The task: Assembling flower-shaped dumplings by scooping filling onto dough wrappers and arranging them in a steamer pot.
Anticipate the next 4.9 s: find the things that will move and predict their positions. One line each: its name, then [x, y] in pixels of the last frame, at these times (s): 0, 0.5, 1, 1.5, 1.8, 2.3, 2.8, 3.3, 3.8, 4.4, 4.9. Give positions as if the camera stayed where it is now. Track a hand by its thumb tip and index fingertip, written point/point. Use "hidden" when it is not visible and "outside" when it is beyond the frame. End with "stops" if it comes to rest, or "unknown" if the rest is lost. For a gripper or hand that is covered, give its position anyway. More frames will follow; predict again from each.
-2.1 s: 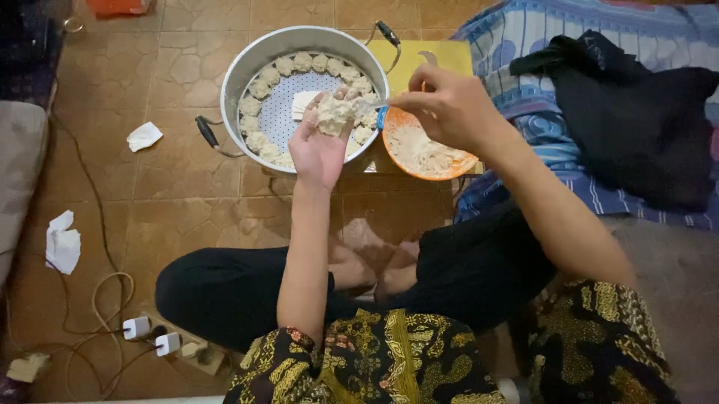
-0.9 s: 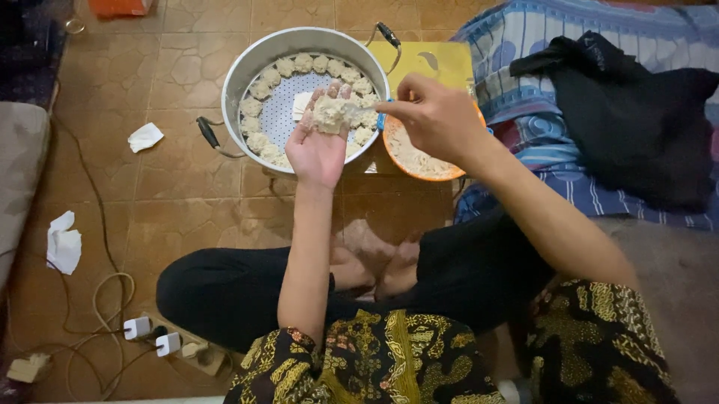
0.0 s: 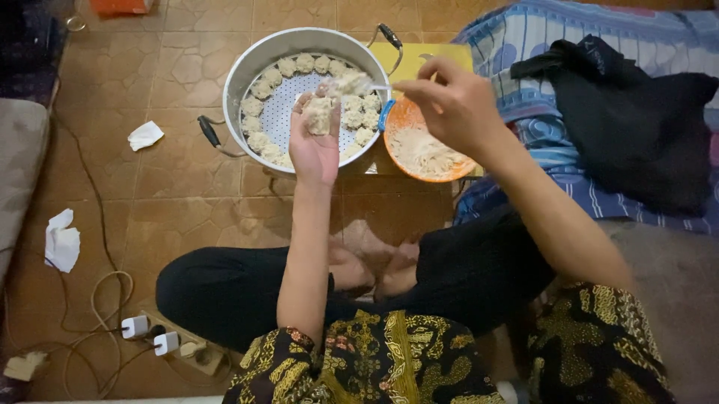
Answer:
metal spoon: [368, 86] [362, 102] [365, 104] [362, 97] [363, 104] [370, 89] [361, 107] [366, 99] [357, 107] [357, 100] [361, 105]
left hand: [314, 111]/[312, 95] [303, 112]/[306, 90] [305, 117]/[304, 92] [279, 117]/[298, 97] [280, 119]/[292, 99] [290, 112]/[297, 103] [282, 111]/[287, 79] [284, 113]/[292, 101] [283, 113]/[292, 99] [287, 115]/[299, 92] [287, 122]/[301, 101]
right hand: [405, 91]/[395, 85] [401, 101]/[389, 105] [399, 102]/[381, 103] [399, 99]/[387, 95] [396, 105]/[378, 102] [408, 91]/[394, 91] [397, 101]/[375, 106] [399, 102]/[389, 96] [393, 110]/[376, 106] [395, 102]/[380, 99] [400, 105]/[383, 112]

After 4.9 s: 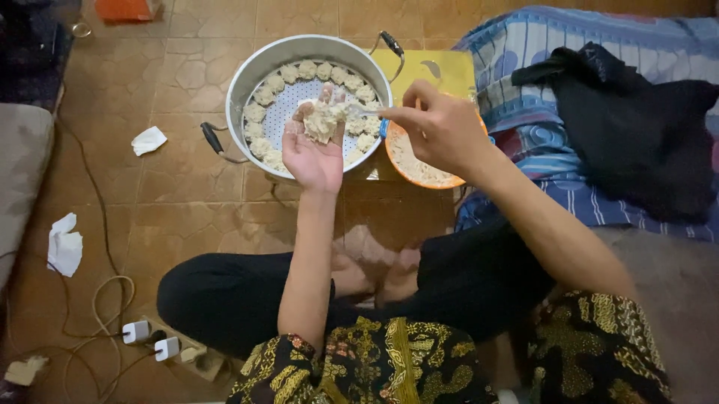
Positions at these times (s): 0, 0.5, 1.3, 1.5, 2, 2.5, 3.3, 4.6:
metal spoon: [362, 112] [362, 107] [358, 118] [365, 108] [358, 116] [361, 108] [354, 110] [355, 127]
dumpling with filling: [321, 123] [320, 120] [308, 113] [309, 111] [307, 119] [305, 116] [310, 117] [312, 118]
left hand: [289, 128]/[303, 107] [291, 121]/[305, 97] [275, 124]/[288, 101] [285, 119]/[287, 104] [280, 124]/[288, 98] stops
right hand: [400, 113]/[383, 119] [397, 111]/[380, 112] [393, 118]/[377, 116] [401, 111]/[383, 109] [397, 115]/[378, 118] [396, 113]/[378, 108] [392, 113]/[375, 116] [388, 130]/[375, 134]

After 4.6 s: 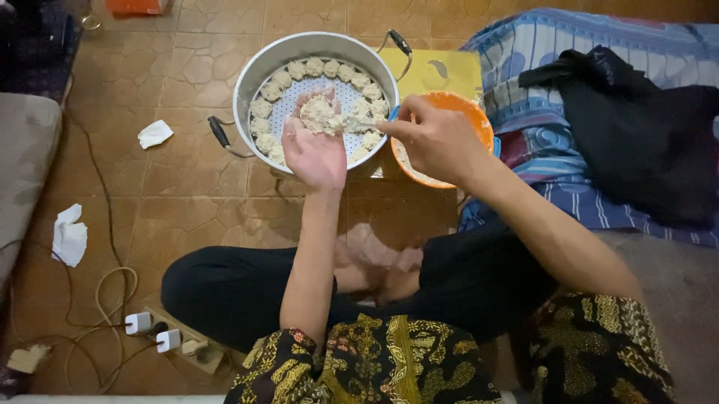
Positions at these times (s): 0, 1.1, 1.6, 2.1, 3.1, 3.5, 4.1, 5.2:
metal spoon: [363, 125] [367, 96] [367, 102] [368, 108] [367, 96] [370, 104] [372, 112] [366, 115]
left hand: [287, 122]/[299, 93] [291, 119]/[312, 91] [289, 123]/[311, 93] [290, 123]/[312, 93] [292, 122]/[317, 90] [291, 121]/[312, 89] [285, 122]/[304, 91] [292, 122]/[304, 99]
right hand: [395, 129]/[382, 133] [410, 106]/[383, 100] [406, 110]/[386, 108] [403, 115]/[386, 114] [413, 105]/[386, 102] [408, 111]/[394, 113] [408, 112]/[393, 119] [404, 115]/[386, 118]

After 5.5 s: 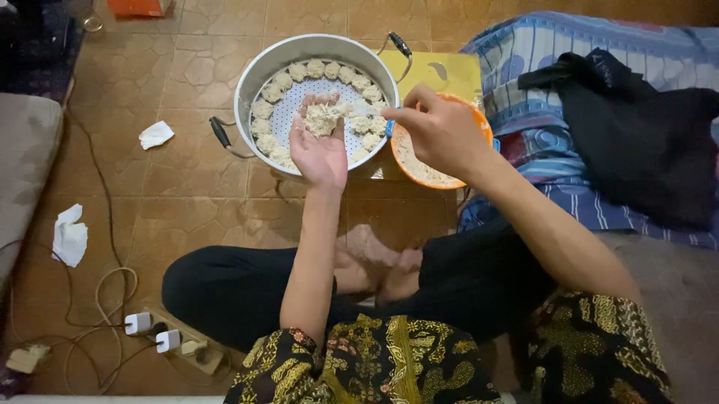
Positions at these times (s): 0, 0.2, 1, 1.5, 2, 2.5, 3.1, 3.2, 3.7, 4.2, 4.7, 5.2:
metal spoon: [364, 112] [365, 113] [368, 105] [358, 114] [353, 128] [366, 107] [358, 115] [358, 117] [363, 117] [354, 112] [351, 127] [353, 118]
dumpling with filling: [321, 120] [320, 119] [317, 107] [307, 113] [315, 114] [312, 115] [315, 105] [314, 107] [312, 120] [314, 125] stops
left hand: [293, 121]/[307, 99] [293, 121]/[306, 98] [283, 122]/[297, 96] [282, 126]/[289, 92] [283, 125]/[291, 92] [277, 129]/[288, 100] [286, 124]/[293, 101] [281, 122]/[283, 97] [286, 120]/[300, 105] [286, 124]/[300, 109] [282, 133]/[302, 119] [280, 132]/[301, 118]
right hand: [405, 117]/[381, 115] [403, 117]/[385, 117] [408, 112]/[393, 113] [396, 121]/[373, 117] [391, 128]/[366, 131] [409, 110]/[383, 110] [406, 116]/[380, 117] [405, 117]/[380, 119] [406, 117]/[381, 122] [399, 123]/[373, 119] [395, 134]/[363, 135] [400, 128]/[368, 123]

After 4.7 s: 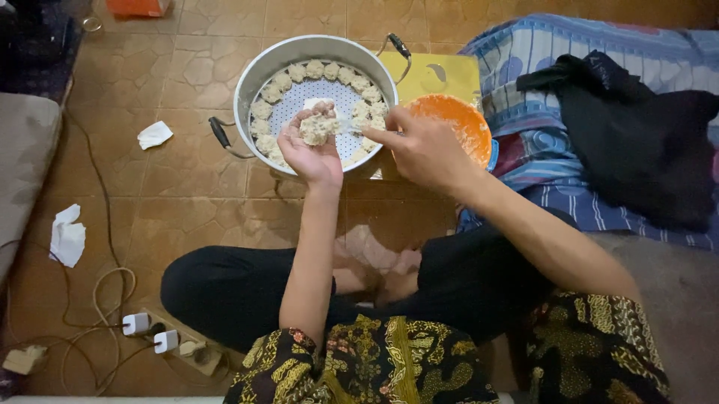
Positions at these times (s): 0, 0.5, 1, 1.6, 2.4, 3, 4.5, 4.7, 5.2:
left hand: [282, 133]/[301, 120] [280, 133]/[301, 118] [279, 137]/[297, 121] [279, 131]/[292, 111] [275, 130]/[282, 101] [276, 133]/[288, 107] [289, 125]/[304, 101] [292, 124]/[309, 101] [275, 124]/[294, 99]
right hand: [395, 135]/[363, 135] [399, 129]/[368, 124] [399, 128]/[373, 125] [398, 126]/[370, 126] [399, 128]/[381, 130] [399, 128]/[367, 127] [402, 127]/[368, 123] [403, 127]/[375, 125] [404, 128]/[382, 135]

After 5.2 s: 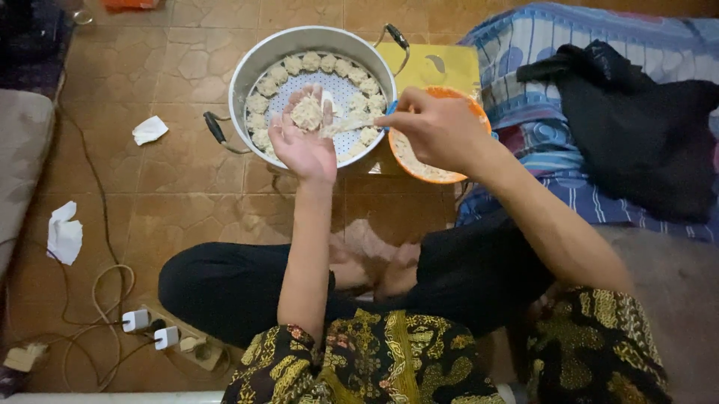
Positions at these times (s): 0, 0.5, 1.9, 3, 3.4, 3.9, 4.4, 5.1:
metal spoon: [357, 123] [363, 105] [351, 119] [358, 115] [426, 92] [471, 132] [465, 124] [460, 116]
dumpling with filling: [307, 112] [310, 111] [316, 122] [316, 108] [320, 118] [337, 119] stops
left hand: [271, 119]/[290, 92] [284, 116]/[288, 95] [283, 125]/[304, 104] [281, 118]/[298, 91] [298, 109]/[297, 96] [321, 113]/[326, 103] [319, 111]/[319, 92] [323, 112]/[329, 102]
right hand: [403, 122]/[380, 129] [410, 110]/[384, 113] [391, 127]/[363, 129] [404, 120]/[379, 122] [464, 95]/[448, 92] [488, 110]/[492, 99] [480, 116]/[487, 116] [473, 108]/[471, 110]

